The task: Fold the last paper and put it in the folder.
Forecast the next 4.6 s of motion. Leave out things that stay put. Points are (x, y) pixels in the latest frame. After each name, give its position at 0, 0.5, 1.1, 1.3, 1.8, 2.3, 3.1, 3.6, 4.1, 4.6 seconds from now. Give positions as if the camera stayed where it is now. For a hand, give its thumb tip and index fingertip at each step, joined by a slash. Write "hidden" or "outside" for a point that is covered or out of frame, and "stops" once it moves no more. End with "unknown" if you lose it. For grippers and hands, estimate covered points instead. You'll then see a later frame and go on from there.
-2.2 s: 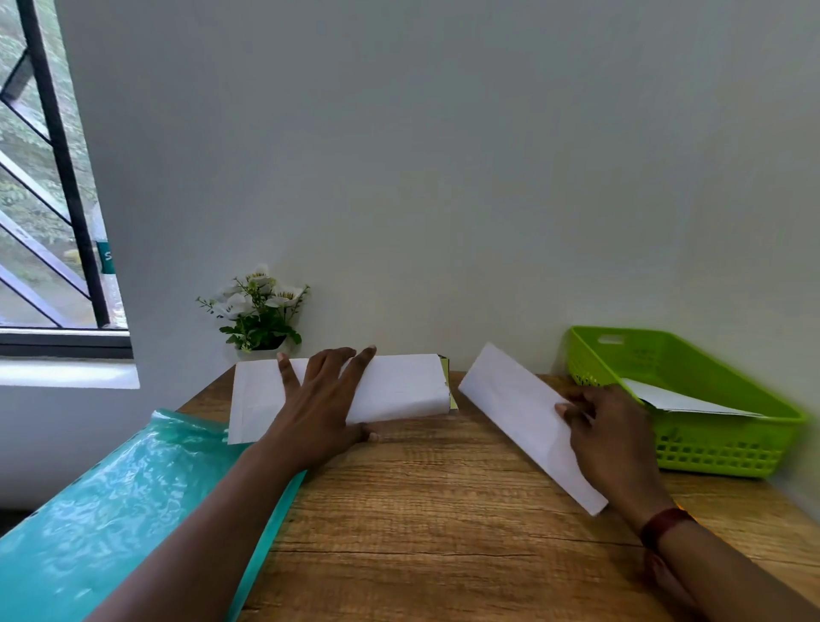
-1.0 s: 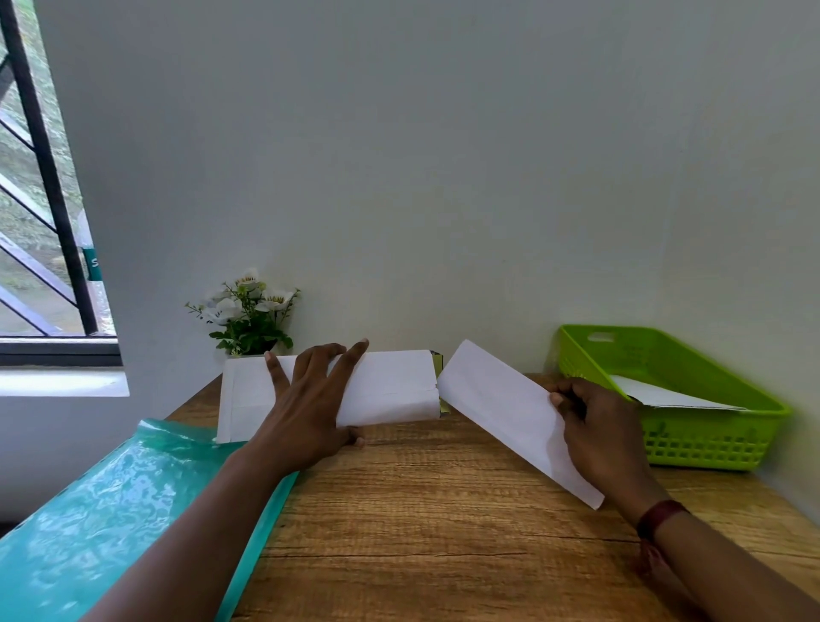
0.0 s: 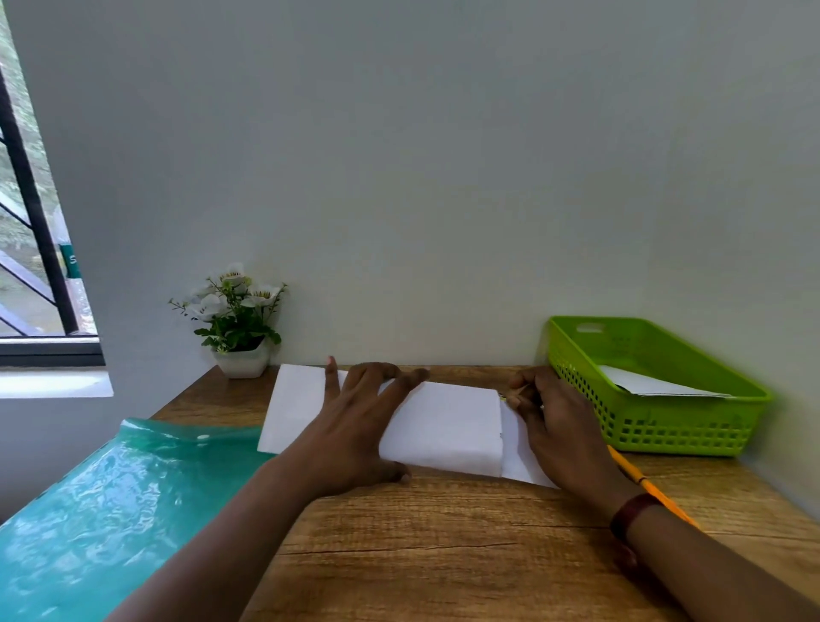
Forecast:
white envelope: (387, 422) (363, 402) (373, 410) (380, 415) (387, 417) (392, 419) (437, 435) (452, 468) (474, 510) (462, 510)
folded white paper: (518, 445) (492, 378) (503, 386) (500, 391) (498, 399) hidden hidden hidden hidden hidden
left hand: (414, 468)/(423, 363) (399, 437)/(381, 348) (413, 447)/(389, 356) (422, 452)/(399, 358) (428, 454)/(405, 361) (435, 458)/(411, 364) (490, 467)/(449, 369) (509, 407)/(482, 388) (486, 435)/(471, 419) (443, 420)/(441, 413)
right hand: (513, 398)/(510, 390) (548, 374)/(550, 357) (548, 371)/(523, 378) (534, 374)/(507, 386) (516, 382)/(497, 389) (508, 386)/(485, 397) (511, 407)/(516, 388) (525, 390)/(540, 357) (485, 419)/(493, 381) (462, 418)/(468, 390)

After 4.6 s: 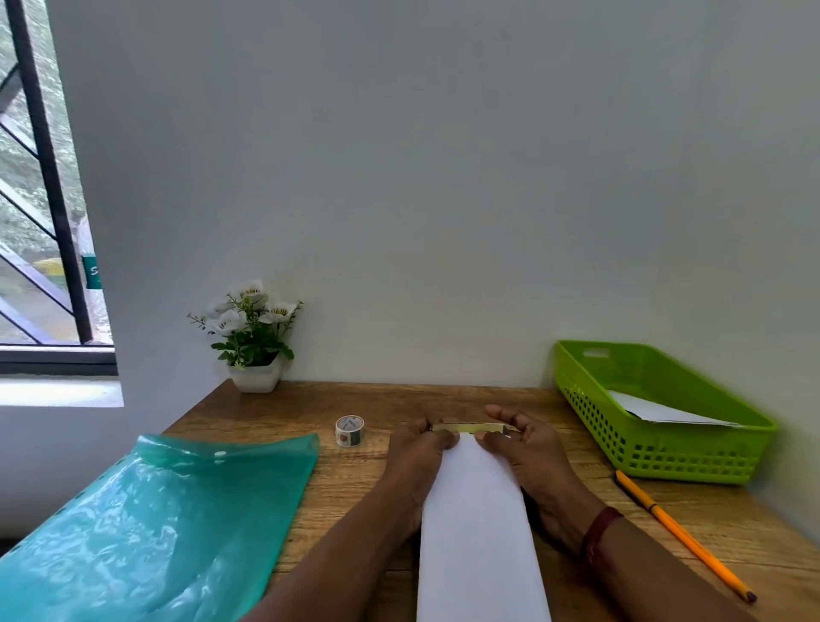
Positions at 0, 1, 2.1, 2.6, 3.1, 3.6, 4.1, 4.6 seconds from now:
white envelope: (477, 532) (508, 545) (461, 448) (467, 408) (456, 423) (451, 458) (458, 473) (469, 476)
left hand: (459, 441)/(457, 434) (466, 445)/(465, 441) (356, 397)/(358, 395) (360, 393)/(368, 401) (355, 395)/(369, 407) (377, 434)/(369, 436) (388, 442)/(372, 442) (458, 476)/(449, 437)
right hand: (476, 440)/(481, 412) (485, 439)/(488, 433) (506, 467)/(515, 451) (534, 412)/(539, 415) (534, 445)/(534, 437) (513, 478)/(491, 445) (482, 488)/(478, 447) (468, 476)/(459, 440)

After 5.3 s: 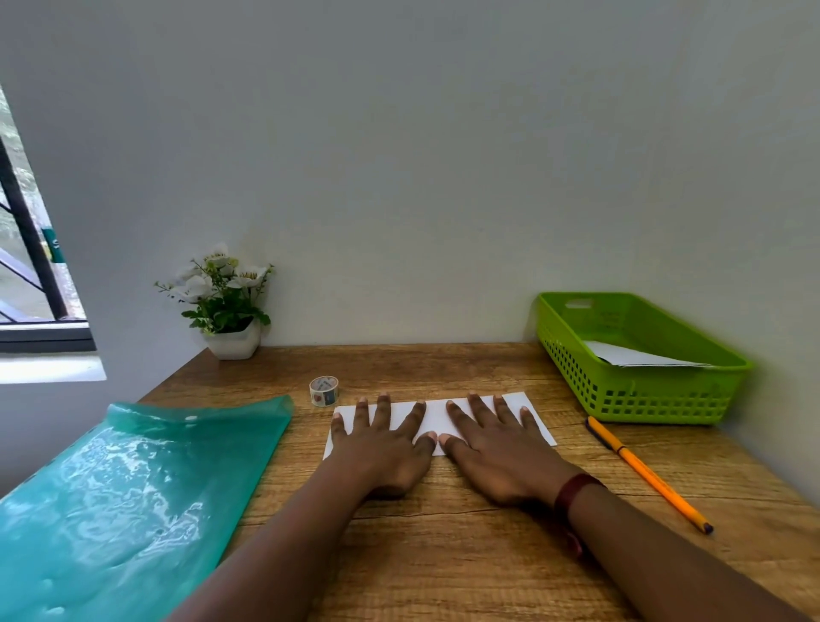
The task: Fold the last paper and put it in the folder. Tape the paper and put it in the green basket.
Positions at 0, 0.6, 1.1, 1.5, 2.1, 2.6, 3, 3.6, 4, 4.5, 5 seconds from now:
small patterned tape roll: (324, 390) (324, 390) (324, 387) (411, 379) (448, 371) (449, 369) (450, 372) (448, 371) (449, 372) (450, 373) (446, 381)
left hand: (433, 434)/(421, 396) (406, 399)/(386, 382) (322, 389)/(321, 383) (427, 373)/(419, 380) (455, 384)/(458, 379) (451, 387)/(455, 372) (449, 388)/(454, 371) (447, 387)/(451, 369) (450, 385)/(452, 370) (451, 388)/(453, 373) (450, 387)/(448, 389)
right hand: (445, 432)/(452, 396) (460, 414)/(475, 385) (460, 405)/(458, 378) (446, 402)/(443, 374) (457, 375)/(455, 350) (456, 378)/(460, 368) (458, 377)/(464, 377) (459, 377)/(464, 376) (463, 378)/(464, 385) (456, 378)/(466, 371) (458, 381)/(463, 387)

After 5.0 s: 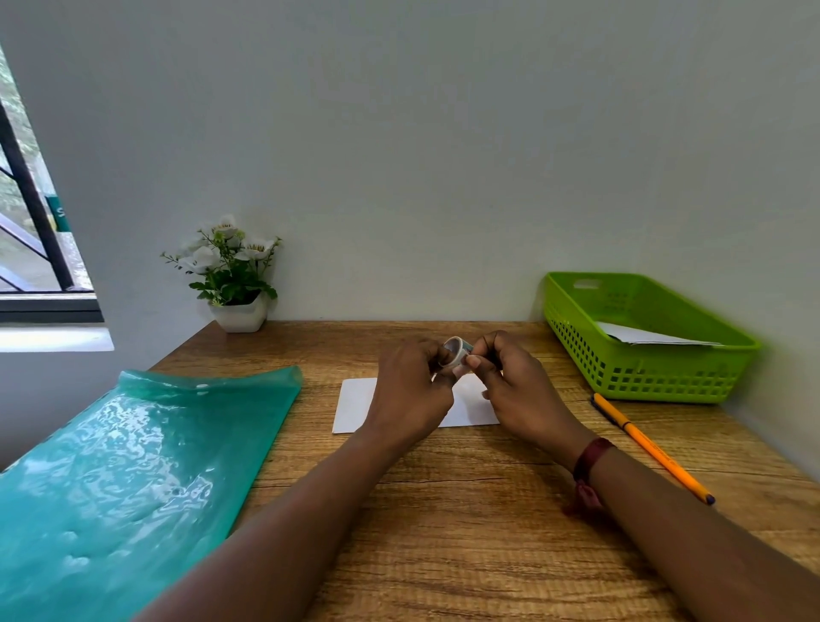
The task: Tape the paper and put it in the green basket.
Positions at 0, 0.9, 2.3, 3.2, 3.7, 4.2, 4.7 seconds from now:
small patterned tape roll: (457, 354) (460, 353) (449, 354) (381, 329) (331, 353) (335, 357) (330, 361)
small piece of patterned tape: hidden hidden hidden (473, 344) (496, 341) (530, 342) (523, 368)
left hand: (460, 361)/(458, 362) (453, 367)/(457, 358) (441, 356)/(445, 361) (370, 330)/(373, 322) (323, 354)/(330, 356) (329, 360)/(330, 342) (489, 401)/(484, 371)
right hand: (468, 355)/(473, 361) (475, 349)/(474, 356) (469, 348)/(471, 339) (482, 342)/(481, 337) (503, 337)/(508, 337) (539, 337)/(529, 337) (533, 358)/(523, 364)

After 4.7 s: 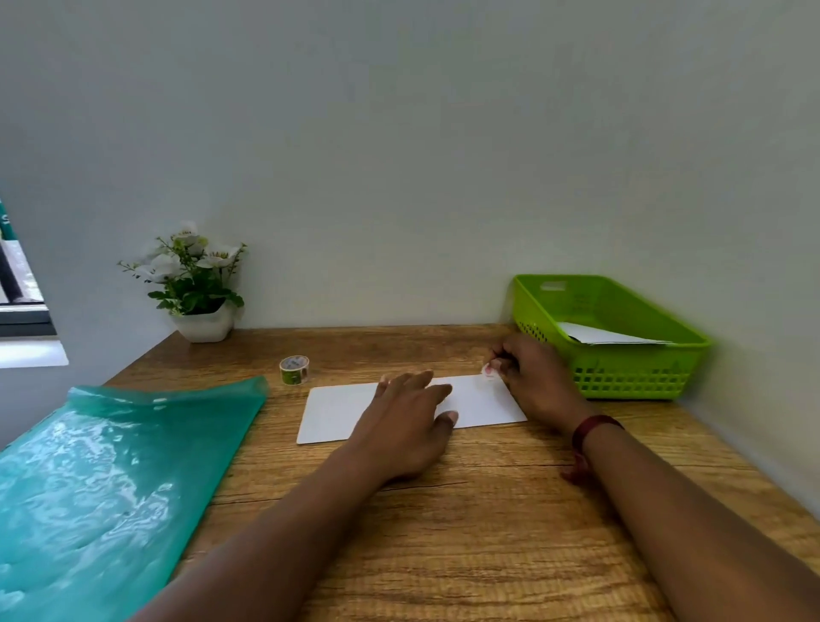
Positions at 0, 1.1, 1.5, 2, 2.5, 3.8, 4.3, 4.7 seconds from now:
small piece of patterned tape: (489, 371) (491, 380) (488, 385) (492, 387) (493, 388) hidden (443, 351) (423, 339)
left hand: (454, 405)/(451, 375) (483, 393)/(484, 382) (479, 399)/(481, 375) (478, 402)/(485, 376) (477, 413)/(488, 384) (367, 368)/(361, 372) (370, 378)/(349, 386) (398, 375)/(368, 403)
right hand: (499, 361)/(489, 366) (498, 374)/(486, 377) (494, 376)/(484, 379) (494, 376)/(483, 379) (496, 377)/(483, 378) (412, 408)/(397, 404) (384, 430)/(388, 412) (403, 419)/(407, 402)

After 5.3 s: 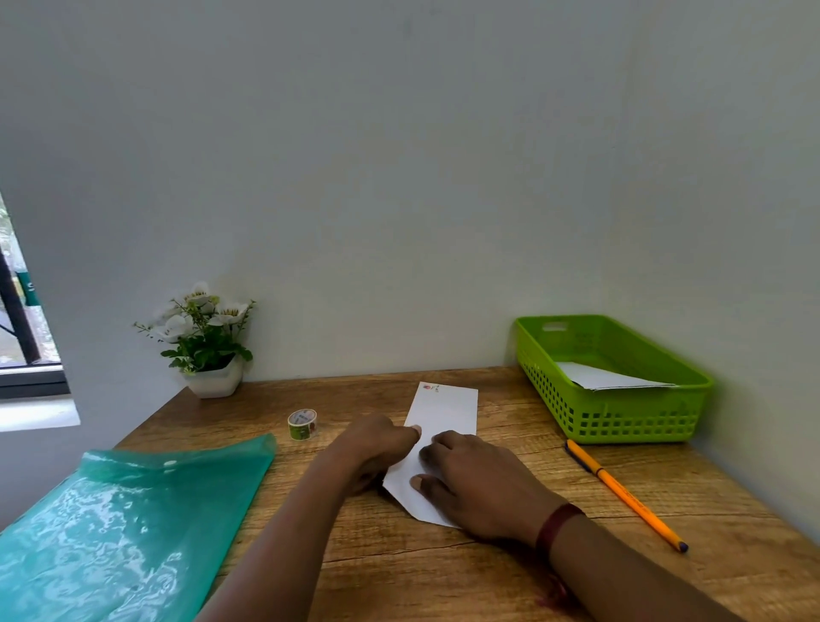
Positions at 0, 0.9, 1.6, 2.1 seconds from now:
white envelope: (433, 436) (445, 365) (571, 319) (594, 351)
small piece of patterned tape: (430, 387) (430, 281) (540, 256) hidden
left hand: (417, 425)/(396, 452) (418, 356)/(421, 393) (562, 327)/(568, 352) (571, 360)/(581, 365)
right hand: (413, 473)/(425, 459) (483, 390)/(472, 402) (641, 323)/(633, 344) (641, 338)/(639, 337)

